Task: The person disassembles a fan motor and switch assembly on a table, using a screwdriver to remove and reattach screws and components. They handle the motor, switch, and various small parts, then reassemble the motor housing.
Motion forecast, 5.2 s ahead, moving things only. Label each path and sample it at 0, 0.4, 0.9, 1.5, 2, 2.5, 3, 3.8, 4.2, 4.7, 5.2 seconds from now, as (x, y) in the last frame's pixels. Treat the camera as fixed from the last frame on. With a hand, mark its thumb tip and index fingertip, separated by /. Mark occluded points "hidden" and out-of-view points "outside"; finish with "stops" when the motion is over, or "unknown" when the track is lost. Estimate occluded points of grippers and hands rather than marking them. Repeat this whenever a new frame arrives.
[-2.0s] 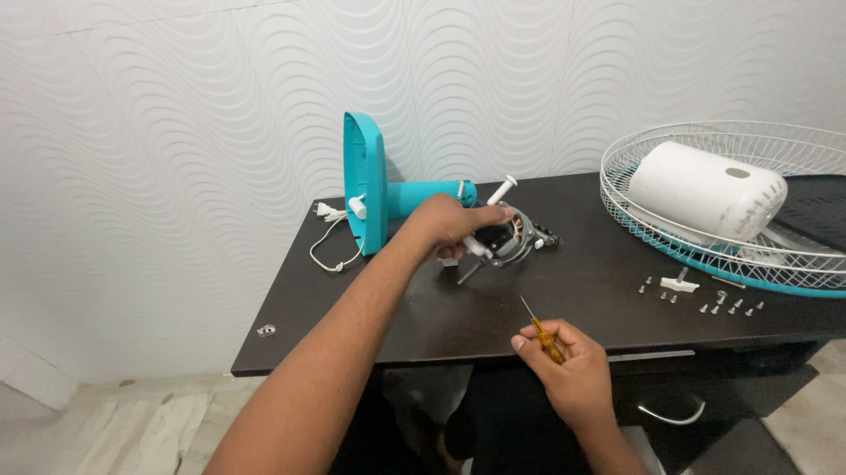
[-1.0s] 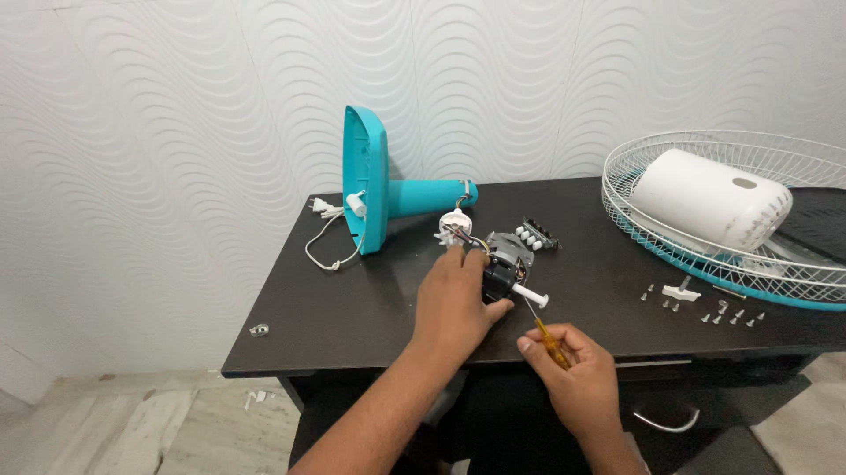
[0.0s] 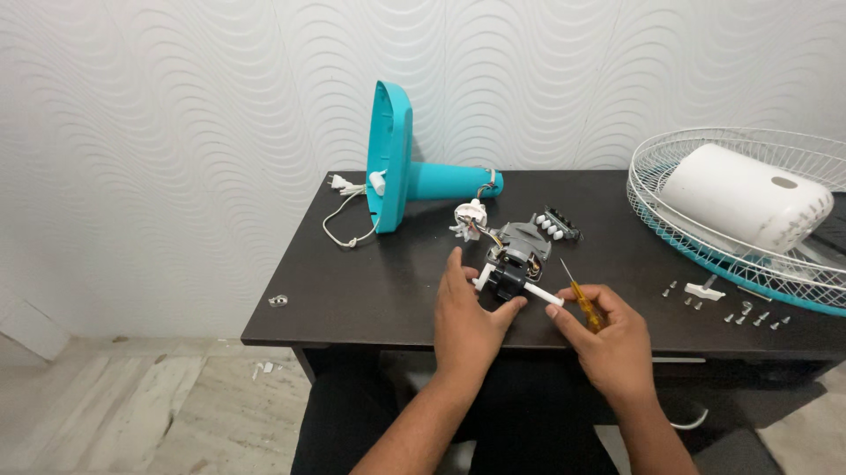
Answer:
yellow-handled screwdriver: (582, 298) (579, 295) (578, 301) (576, 297) (575, 299) (574, 295) (574, 295) (578, 293) (595, 280) stops
left hand: (524, 303)/(457, 251) (521, 299)/(467, 258) (517, 301)/(479, 272) (518, 303)/(480, 270) (518, 304)/(479, 270) (516, 302)/(475, 265) (515, 302)/(475, 266) (522, 302)/(482, 272) (510, 295)/(487, 285) (485, 289)/(439, 229) (491, 298)/(439, 220)
right hand: (552, 308)/(561, 300) (555, 298)/(559, 308) (543, 313)/(557, 309) (546, 304)/(558, 305) (547, 304)/(557, 306) (549, 302)/(557, 311) (548, 302)/(556, 319) (560, 293)/(561, 319) (579, 281)/(571, 307) (579, 278)/(574, 295) (575, 281)/(572, 303)

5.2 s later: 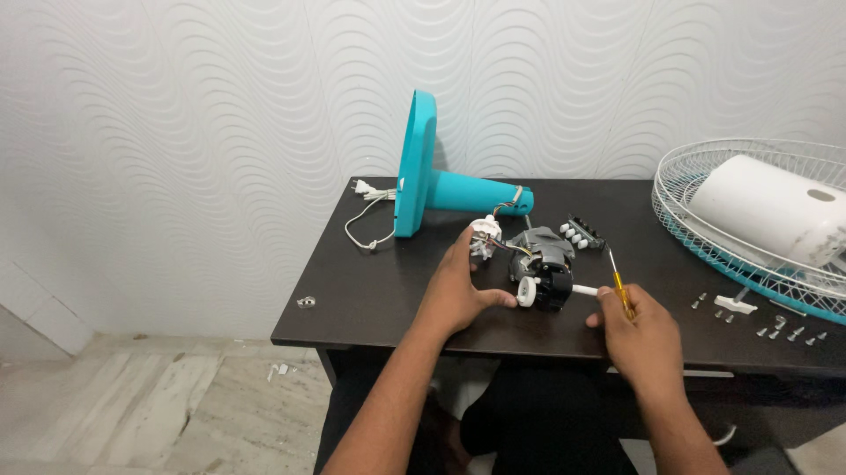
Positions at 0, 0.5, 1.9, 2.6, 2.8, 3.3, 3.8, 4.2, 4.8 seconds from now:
yellow-handled screwdriver: (621, 288) (621, 283) (611, 286) (611, 287) (612, 286) (611, 285) (611, 288) (604, 292) (593, 298)
left hand: (517, 305)/(465, 225) (525, 312)/(474, 239) (492, 241)/(492, 246) (496, 261)/(492, 251) (498, 261)/(493, 250) (497, 261)/(492, 248) (483, 240)/(470, 247) (506, 250)/(490, 233) (519, 263)/(499, 230)
right hand: (604, 291)/(600, 313) (607, 290)/(604, 300) (600, 291)/(598, 313) (600, 293)/(598, 316) (601, 293)/(599, 314) (600, 291)/(598, 312) (598, 294)/(598, 320) (591, 299)/(591, 324) (581, 304)/(583, 326)

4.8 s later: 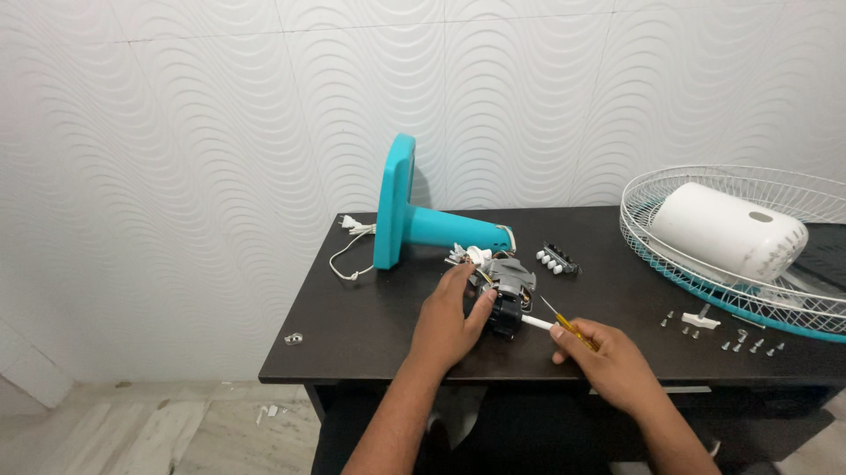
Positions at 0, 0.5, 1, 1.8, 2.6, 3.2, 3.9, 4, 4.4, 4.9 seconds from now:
yellow-handled screwdriver: (566, 325) (572, 328) (551, 345) (556, 346) (537, 353) (534, 354) (527, 349) (530, 351) (537, 342) (536, 349)
left hand: (492, 294)/(471, 263) (474, 285)/(473, 269) (402, 261)/(416, 265) (466, 281)/(459, 278) (480, 295)/(467, 282) (487, 299)/(470, 283) (489, 303)/(469, 285) stops
right hand: (555, 331)/(559, 352) (584, 318)/(559, 340) (567, 344)/(563, 346) (561, 343)/(556, 344) (537, 354)/(538, 349) (529, 357)/(529, 347) (532, 344)/(533, 341) (532, 353)/(536, 341) (545, 346)/(547, 344) (544, 355)/(551, 350)

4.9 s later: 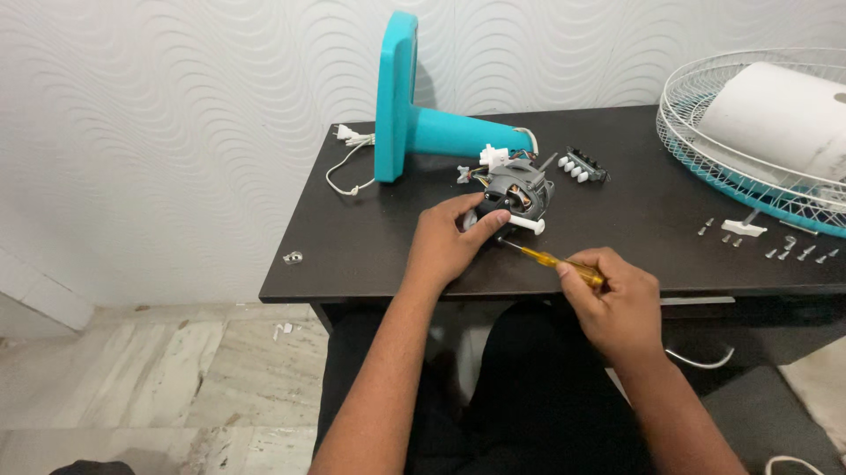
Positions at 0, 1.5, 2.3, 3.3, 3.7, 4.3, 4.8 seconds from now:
grey fan motor assembly: (514, 198) (516, 196) (514, 193) (528, 214) (518, 208) (510, 205) (509, 202)
yellow-handled screwdriver: (555, 263) (558, 267) (552, 263) (541, 285) (529, 282) (510, 267) (514, 274)
left hand: (505, 217)/(482, 197) (510, 220)/(483, 196) (514, 226)/(481, 197) (517, 215)/(489, 214) (513, 213)/(476, 208) (497, 200)/(485, 212) (498, 195)/(484, 205)
right hand: (564, 268)/(571, 263) (563, 273)/(574, 264) (558, 274)/(561, 262) (527, 276)/(525, 275) (523, 287)/(530, 271) (516, 291)/(517, 267) (512, 277)/(501, 267)

